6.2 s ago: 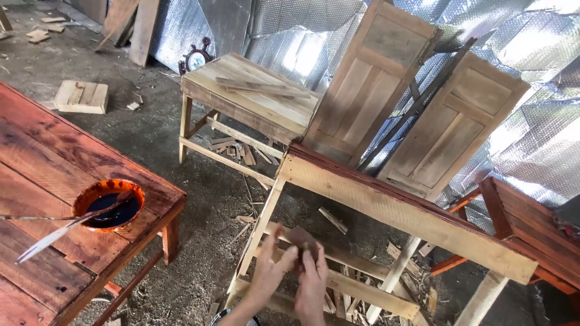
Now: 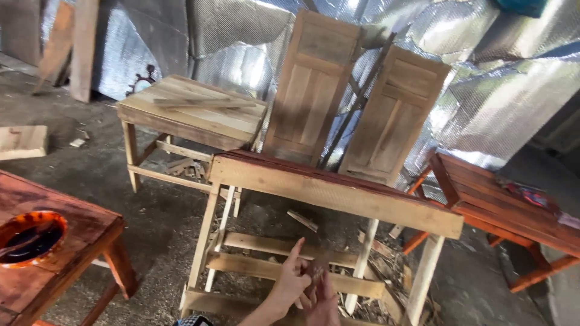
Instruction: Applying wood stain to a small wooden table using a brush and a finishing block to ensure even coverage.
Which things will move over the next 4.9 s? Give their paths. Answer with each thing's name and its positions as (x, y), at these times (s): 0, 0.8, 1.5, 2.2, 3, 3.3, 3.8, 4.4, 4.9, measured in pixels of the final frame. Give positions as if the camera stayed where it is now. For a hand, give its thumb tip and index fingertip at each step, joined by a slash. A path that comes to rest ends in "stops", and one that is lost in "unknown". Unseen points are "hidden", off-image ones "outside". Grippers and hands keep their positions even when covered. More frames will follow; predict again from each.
brown sandpaper block: (316, 274) (385, 219) (343, 212) (320, 218) (357, 216) (369, 219) (416, 226) (459, 232) (459, 232)
left hand: (312, 274)/(302, 236) (223, 230)/(207, 221) (225, 228)/(215, 220) (227, 230)/(209, 222) (228, 242)/(214, 222) (221, 238)/(213, 223) (223, 242)/(213, 221) (222, 240)/(215, 224) (218, 240)/(215, 228)
right hand: (332, 289)/(321, 274) (384, 229)/(391, 217) (345, 228)/(345, 202) (329, 228)/(320, 210) (358, 235)/(361, 209) (359, 231)/(363, 212) (414, 234)/(417, 216) (452, 242)/(456, 225) (454, 238)/(458, 223)

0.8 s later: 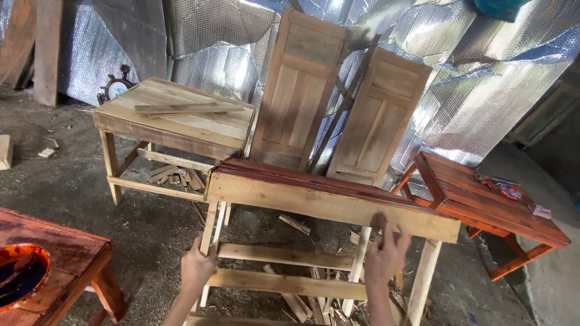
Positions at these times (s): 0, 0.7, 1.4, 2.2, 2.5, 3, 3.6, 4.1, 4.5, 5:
brown sandpaper block: (382, 224) (341, 219) (318, 227) (354, 222) (366, 225) (410, 228) (450, 232) (449, 232) (342, 206) (401, 217)
left hand: (218, 242)/(200, 233) (220, 240)/(208, 232) (222, 243)/(201, 234) (223, 255)/(207, 235) (215, 251)/(206, 235) (218, 254)/(206, 234) (216, 252)/(208, 236) (212, 252)/(208, 240) (217, 251)/(207, 236) (220, 242)/(205, 233)
right hand: (381, 233)/(388, 222) (343, 234)/(343, 209) (328, 236)/(319, 218) (355, 240)/(358, 215) (357, 237)/(361, 218) (408, 236)/(411, 219) (444, 242)/(447, 225) (445, 238)/(449, 223) (346, 221)/(350, 198) (395, 229)/(405, 223)

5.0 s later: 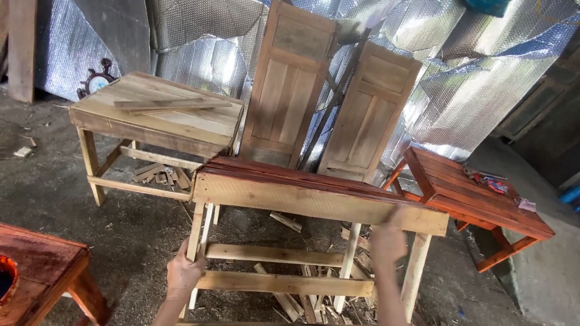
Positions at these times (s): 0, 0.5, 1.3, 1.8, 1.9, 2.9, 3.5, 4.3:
brown sandpaper block: (392, 217) (337, 218) (364, 227) (366, 228) (355, 224) (309, 267) (295, 322) outside
small pale wooden table with red-stained top: (320, 201) (321, 203) (322, 201) (323, 201) (324, 203) (325, 205) (328, 215) (328, 215)
left hand: (206, 247)/(190, 237) (206, 250)/(185, 239) (208, 249)/(191, 238) (207, 250)/(191, 236) (205, 252)/(195, 237) (206, 256)/(179, 239) (283, 325)/(278, 324) outside
right hand: (386, 230)/(396, 223) (338, 230)/(342, 204) (343, 236)/(366, 218) (344, 242)/(365, 219) (337, 237)/(360, 212) (313, 275)/(303, 262) (296, 323)/(297, 306) outside

